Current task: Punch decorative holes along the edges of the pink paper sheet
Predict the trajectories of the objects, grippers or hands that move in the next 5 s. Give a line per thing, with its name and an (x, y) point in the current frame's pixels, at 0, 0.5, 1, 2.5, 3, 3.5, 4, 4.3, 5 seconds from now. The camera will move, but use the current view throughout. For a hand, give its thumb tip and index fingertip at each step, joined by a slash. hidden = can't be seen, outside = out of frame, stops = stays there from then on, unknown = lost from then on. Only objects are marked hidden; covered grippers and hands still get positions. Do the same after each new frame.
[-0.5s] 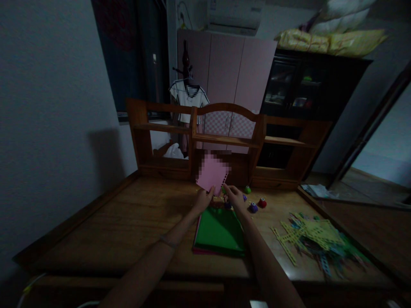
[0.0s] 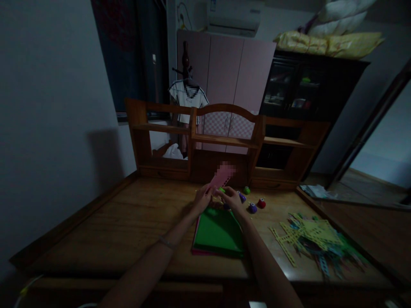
pink paper sheet: (221, 177) (222, 177) (222, 178) (217, 176) (214, 176) (214, 175) (210, 175) stops
green craft punch: (222, 191) (222, 190) (222, 191) (225, 194) (222, 194) (220, 195) (228, 190) (232, 189) (229, 190)
right hand: (220, 192)/(220, 191) (221, 191)/(221, 191) (220, 191)/(220, 191) (222, 191)/(222, 194) (220, 193)/(220, 196) (218, 195)/(217, 195) (234, 183)/(226, 189) (238, 183)/(229, 189) (232, 183)/(226, 189)

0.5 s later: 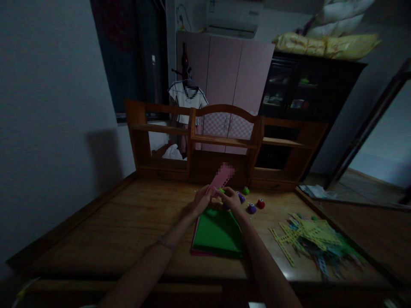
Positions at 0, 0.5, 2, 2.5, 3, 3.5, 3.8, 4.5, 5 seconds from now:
pink paper sheet: (221, 178) (222, 178) (216, 176) (213, 177) (213, 175) (209, 175) stops
green craft punch: (222, 191) (222, 191) (224, 194) (221, 195) (219, 195) (227, 190) (232, 190) (228, 190) (226, 190)
left hand: (214, 188)/(217, 190) (214, 189)/(216, 193) (216, 190)/(217, 195) (216, 191)/(216, 192) (214, 190)/(214, 192) (210, 187)/(211, 189) (210, 187)/(211, 186) stops
right hand: (220, 192)/(220, 192) (220, 192)/(220, 192) (221, 191)/(222, 195) (219, 194)/(219, 197) (217, 195)/(216, 196) (233, 183)/(225, 190) (237, 183)/(228, 190) (231, 184)/(225, 189) (228, 185)/(225, 187)

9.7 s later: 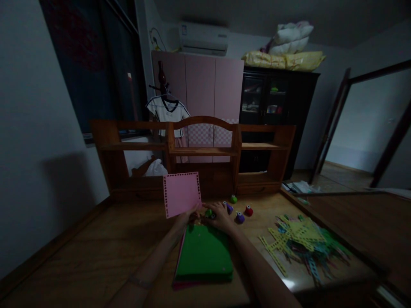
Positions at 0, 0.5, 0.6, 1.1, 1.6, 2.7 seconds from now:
pink paper sheet: (182, 194) (180, 194) (179, 194) (176, 194) (174, 194) (173, 196)
red craft punch: (249, 211) (249, 211) (249, 211) (249, 211) hidden (248, 196)
left hand: (198, 206)/(199, 215) (197, 205)/(201, 207) (197, 205)/(201, 206) (197, 203)/(198, 212) (195, 203)/(198, 206) (192, 202)/(199, 208)
right hand: (205, 222)/(205, 208) (208, 213)/(208, 209) (210, 211)/(210, 209) (230, 194)/(229, 194) (242, 194)/(241, 195) (244, 189)/(244, 189)

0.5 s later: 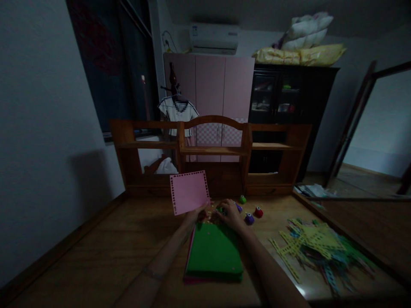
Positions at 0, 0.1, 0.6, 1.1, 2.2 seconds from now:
red craft punch: (258, 212) (258, 212) (258, 212) hidden (259, 197)
right hand: (217, 212)/(218, 208) (219, 210)/(219, 208) (240, 193)/(238, 194) (252, 194)/(250, 196) (254, 190)/(255, 189)

